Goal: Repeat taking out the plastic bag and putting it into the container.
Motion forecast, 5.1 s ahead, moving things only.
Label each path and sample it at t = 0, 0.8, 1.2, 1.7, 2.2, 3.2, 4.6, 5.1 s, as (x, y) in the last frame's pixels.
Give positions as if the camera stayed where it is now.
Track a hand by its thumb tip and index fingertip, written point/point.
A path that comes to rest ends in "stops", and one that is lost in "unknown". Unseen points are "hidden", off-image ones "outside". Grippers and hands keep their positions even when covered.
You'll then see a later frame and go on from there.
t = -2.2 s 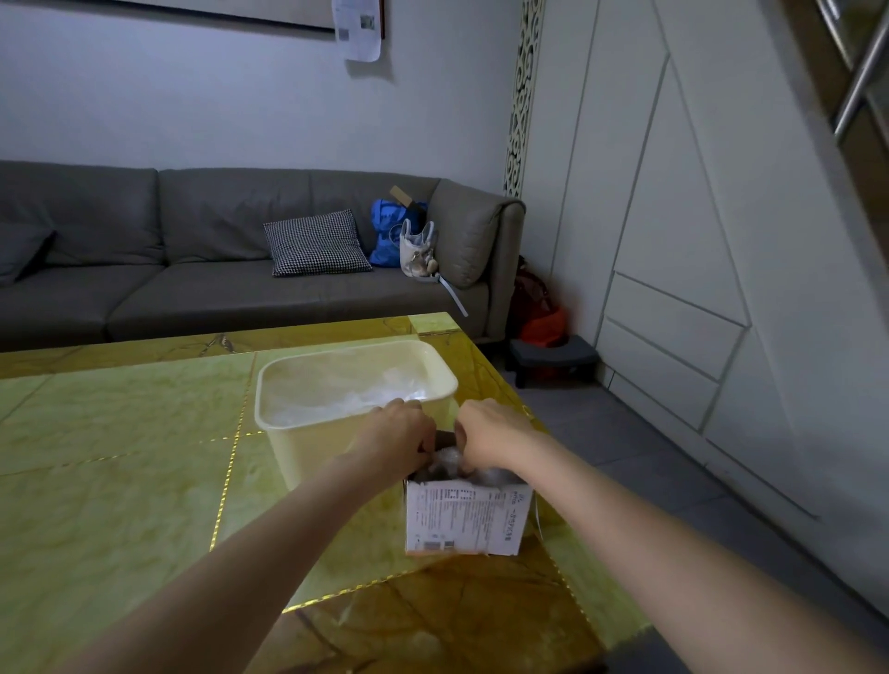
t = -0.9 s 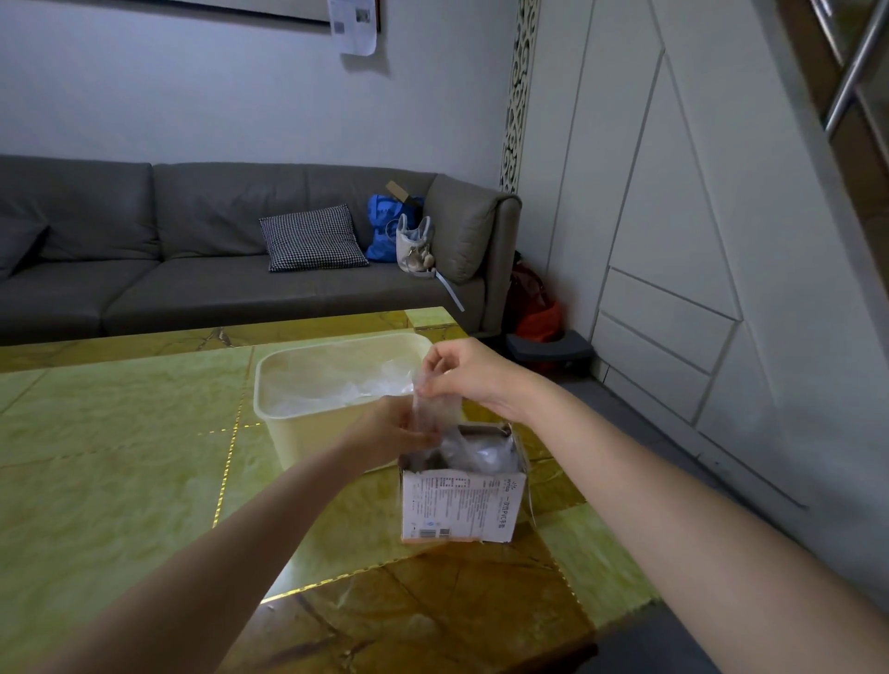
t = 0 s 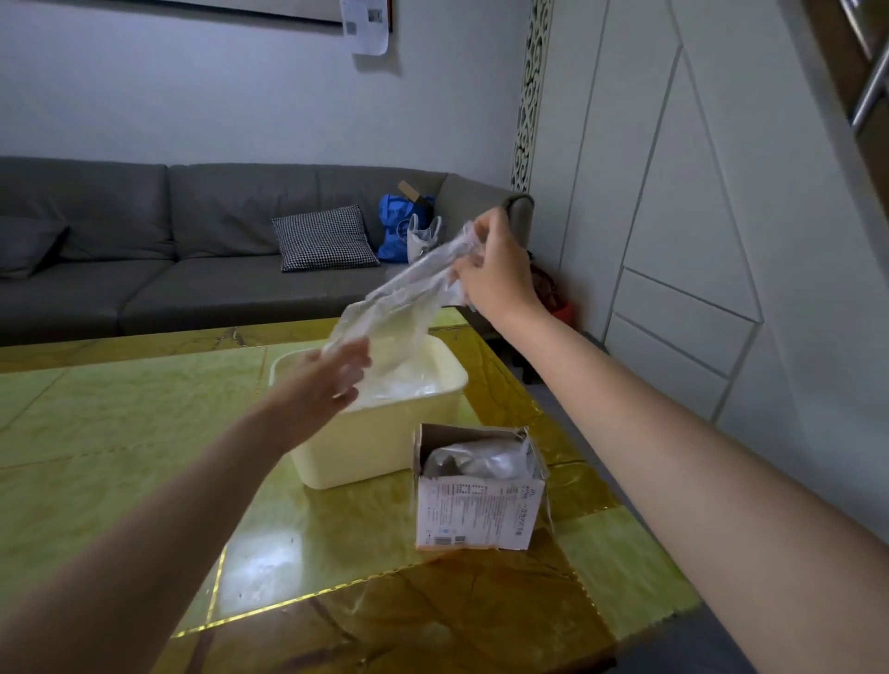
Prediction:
clear plastic glove: (400, 303) (371, 376) (384, 383) (362, 370) (362, 385) (357, 391) hidden hidden
left hand: (372, 350)/(375, 358) (365, 357)/(380, 358) (367, 408)/(374, 416) (355, 412)/(367, 411) (336, 414)/(354, 390) (333, 408)/(335, 376) (445, 443)/(454, 436) (462, 452)/(452, 422)
right hand: (462, 250)/(464, 237) (414, 342)/(401, 337) (407, 368)/(400, 361) (408, 396)/(408, 382) (410, 407)/(379, 398) (379, 405)/(384, 385) (460, 424)/(471, 425) (442, 428)/(455, 418)

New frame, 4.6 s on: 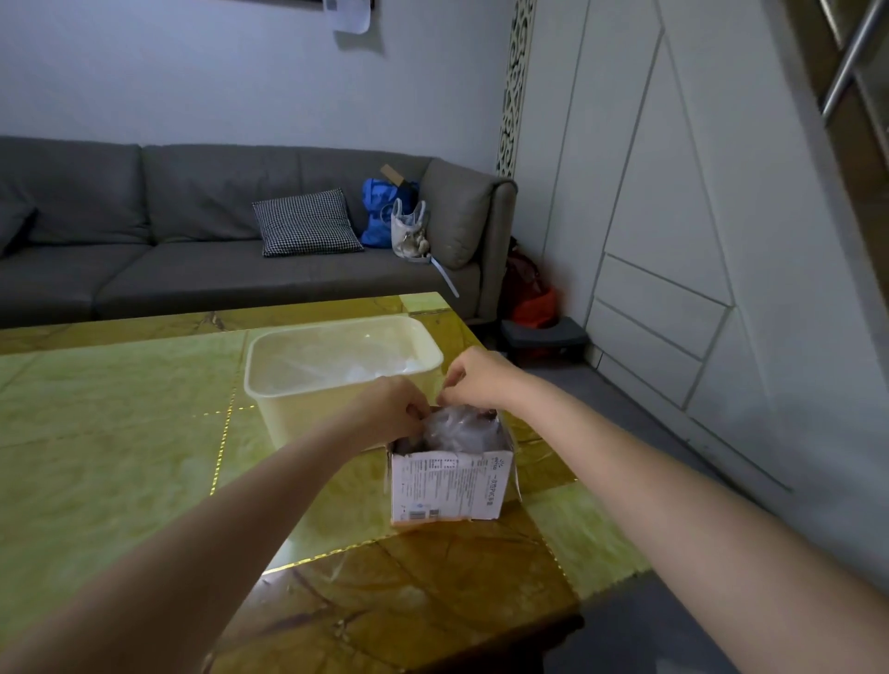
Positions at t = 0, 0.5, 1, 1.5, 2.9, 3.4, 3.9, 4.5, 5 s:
clear plastic glove: (458, 428) (450, 424) (417, 326) (347, 367) (337, 351) (327, 356) stops
left hand: (420, 419)/(430, 413) (435, 427)/(426, 399) (412, 370)/(420, 367) (374, 299)/(391, 296) (308, 386)/(338, 378) (315, 345)/(324, 343) (415, 422)/(421, 424) (415, 422)/(415, 412) (425, 435)/(428, 397)
right hand: (433, 400)/(445, 401) (416, 404)/(428, 394) (431, 255)/(437, 243) (387, 332)/(402, 309) (370, 368)/(373, 341) (384, 338)/(391, 333) (443, 426)/(448, 426) (404, 403)/(430, 404) (411, 401)/(450, 409)

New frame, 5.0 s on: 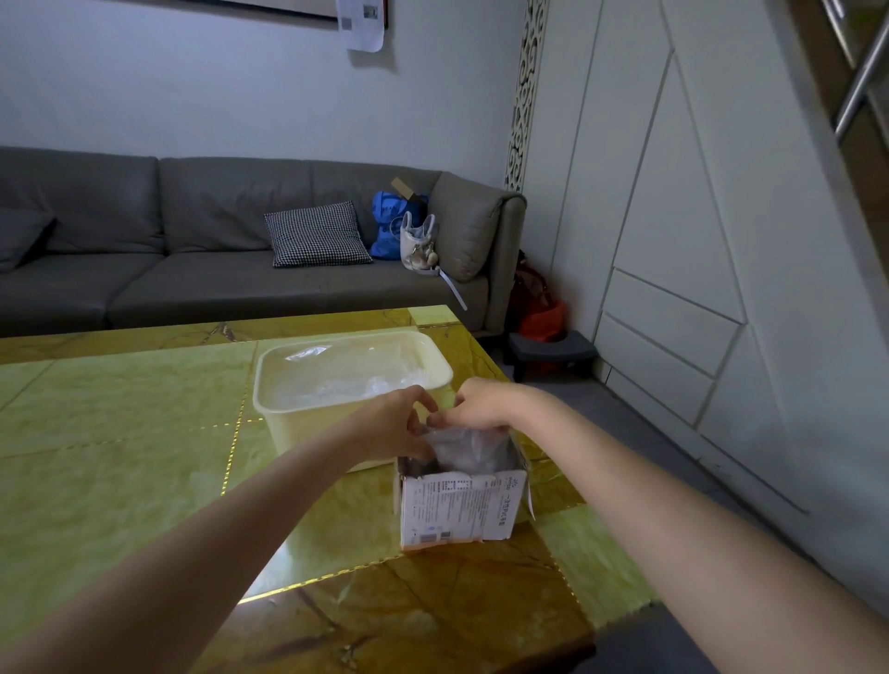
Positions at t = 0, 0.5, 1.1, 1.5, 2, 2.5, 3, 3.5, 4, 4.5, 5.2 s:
clear plastic glove: (464, 445) (448, 430) (409, 319) (346, 328) (361, 360) (348, 377) stops
clear plastic glove: hidden hidden hidden hidden hidden hidden hidden (459, 454) (460, 455) (455, 460) (441, 439)
left hand: (436, 453)/(439, 414) (432, 419)/(424, 418) (423, 396)/(427, 398) (288, 330)/(290, 343) (348, 399)/(356, 378) (349, 345)/(359, 345) (442, 438)/(449, 437) (431, 428)/(433, 418) (426, 449)/(435, 413) (424, 430)/(417, 422) (447, 401)/(421, 377)
right hand: (422, 419)/(462, 428) (411, 401)/(420, 391) (418, 235)/(416, 232) (423, 313)/(407, 308) (396, 366)/(397, 341) (394, 351)/(390, 356) (455, 461)/(467, 451) (429, 431)/(436, 423) (433, 444)/(434, 425) (469, 452)/(454, 449) (426, 408)/(430, 406)

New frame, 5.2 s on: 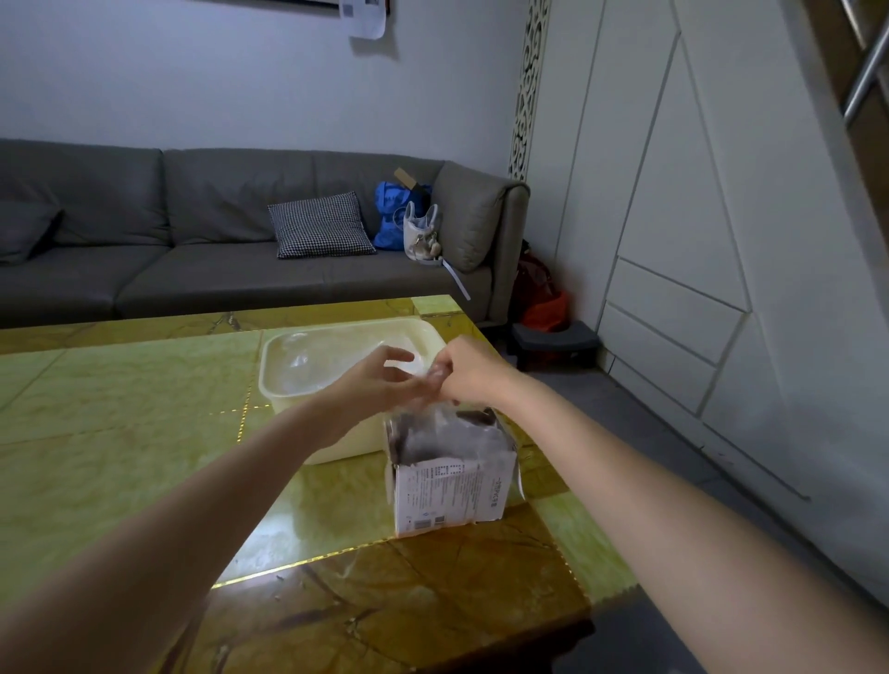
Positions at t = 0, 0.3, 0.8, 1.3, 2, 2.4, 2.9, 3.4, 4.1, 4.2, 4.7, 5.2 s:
clear plastic glove: (442, 421) (424, 338) (400, 348) (342, 331) (370, 369) (361, 365) (400, 346) (400, 346) hidden hidden hidden hidden
clear plastic glove: hidden hidden hidden hidden hidden hidden hidden (459, 414) (427, 384) (424, 381) (428, 359) (439, 361)
left hand: (447, 384)/(422, 361) (421, 368)/(425, 378) (388, 339)/(386, 346) (259, 314)/(260, 315) (351, 378)/(361, 361) (326, 388)/(345, 387) (399, 372)/(409, 372) (437, 411)/(434, 405) (429, 352)/(415, 353) (428, 346)/(407, 346) (400, 323)/(388, 312) (424, 324)/(431, 296)
right hand: (427, 392)/(431, 390) (451, 303)/(453, 308) (427, 304)/(426, 294) (422, 302)/(408, 305) (381, 347)/(364, 346) (397, 383)/(379, 366) (427, 375)/(447, 384) (428, 398)/(437, 386) (409, 469)/(422, 449) (410, 427)/(421, 421) (453, 339)/(452, 356) (444, 293)/(429, 314)

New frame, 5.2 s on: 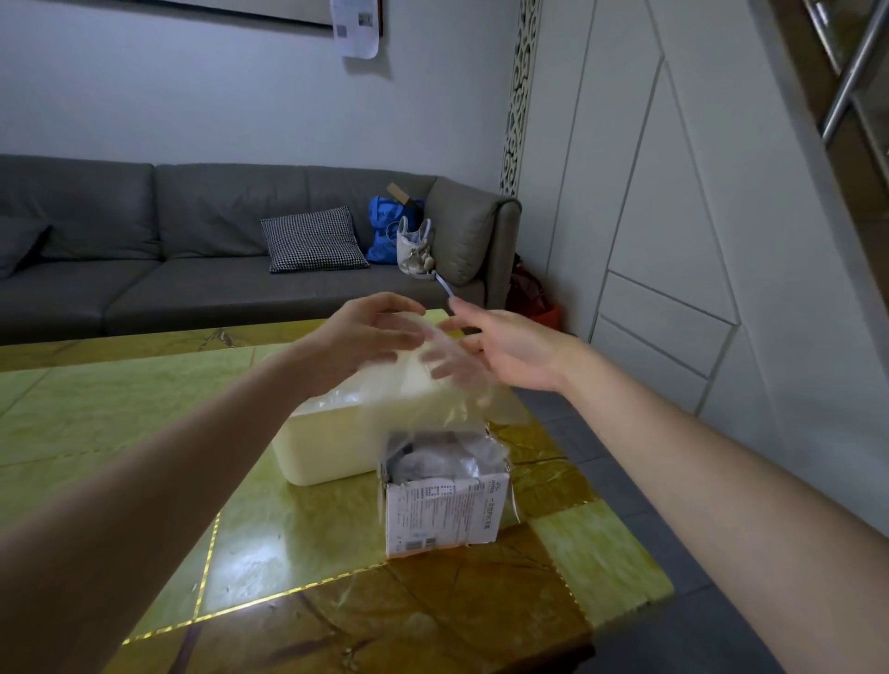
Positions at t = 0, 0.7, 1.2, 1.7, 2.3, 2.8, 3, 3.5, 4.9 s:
clear plastic glove: (438, 382) (391, 334) (346, 355) (360, 384) (352, 379) (352, 379) (352, 379) (352, 379) hidden
clear plastic glove: hidden hidden hidden hidden hidden hidden hidden (437, 450) (360, 361)
left hand: (421, 344)/(429, 315) (346, 314)/(347, 327) (343, 406)/(349, 365) (334, 402)/(339, 400) (394, 381)/(406, 389) (417, 440)/(413, 444) (418, 435)/(418, 436) (431, 458)/(431, 426) (322, 311)/(315, 312)
right hand: (442, 313)/(426, 334) (452, 307)/(456, 299) (391, 367)/(384, 351) (379, 403)/(368, 380) (428, 404)/(442, 416) (437, 454)/(443, 452) (432, 468)/(441, 458) (433, 450)/(429, 429) (419, 333)/(418, 307)

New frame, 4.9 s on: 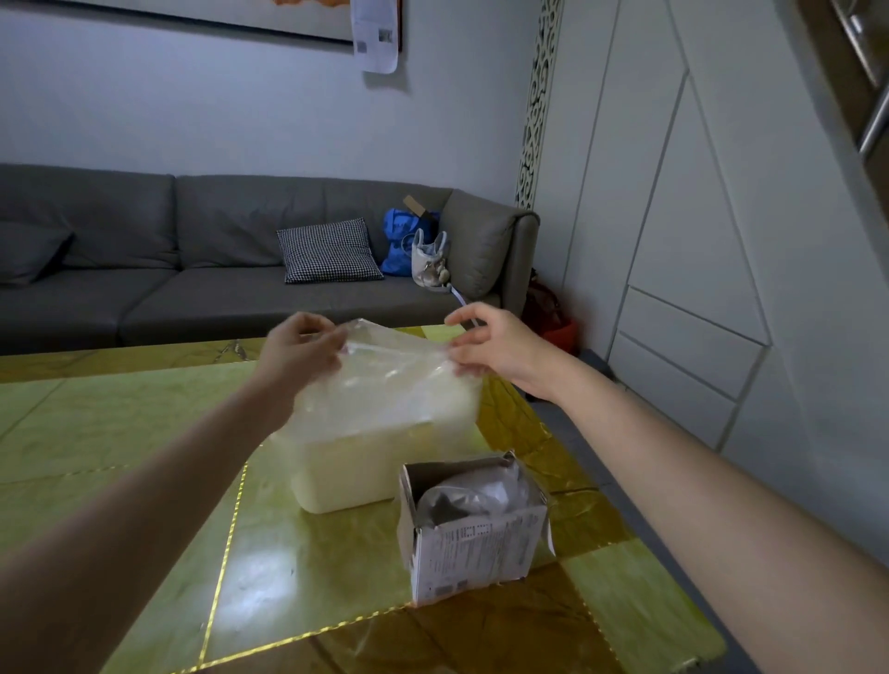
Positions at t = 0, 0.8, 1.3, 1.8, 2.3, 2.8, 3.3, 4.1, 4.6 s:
clear plastic glove: (386, 386) (393, 391) (385, 411) (370, 411) (375, 403) (375, 403) (375, 403) (375, 403) hidden
clear plastic glove: hidden hidden hidden hidden hidden hidden (480, 479) (461, 382) (396, 356)
left hand: (345, 330)/(338, 331) (392, 412)/(373, 392) (345, 427)/(383, 391) (314, 435)/(337, 418) (417, 431)/(421, 431) (440, 485)/(437, 449) (451, 472)/(447, 462) (437, 419)/(445, 426) (308, 345)/(315, 369)
right hand: (447, 356)/(445, 328) (437, 380)/(433, 347) (421, 416)/(400, 401) (425, 412)/(421, 411) (455, 438)/(474, 446) (475, 481)/(481, 474) (448, 439)/(476, 457) (498, 323)/(500, 302) (481, 342)/(470, 321)

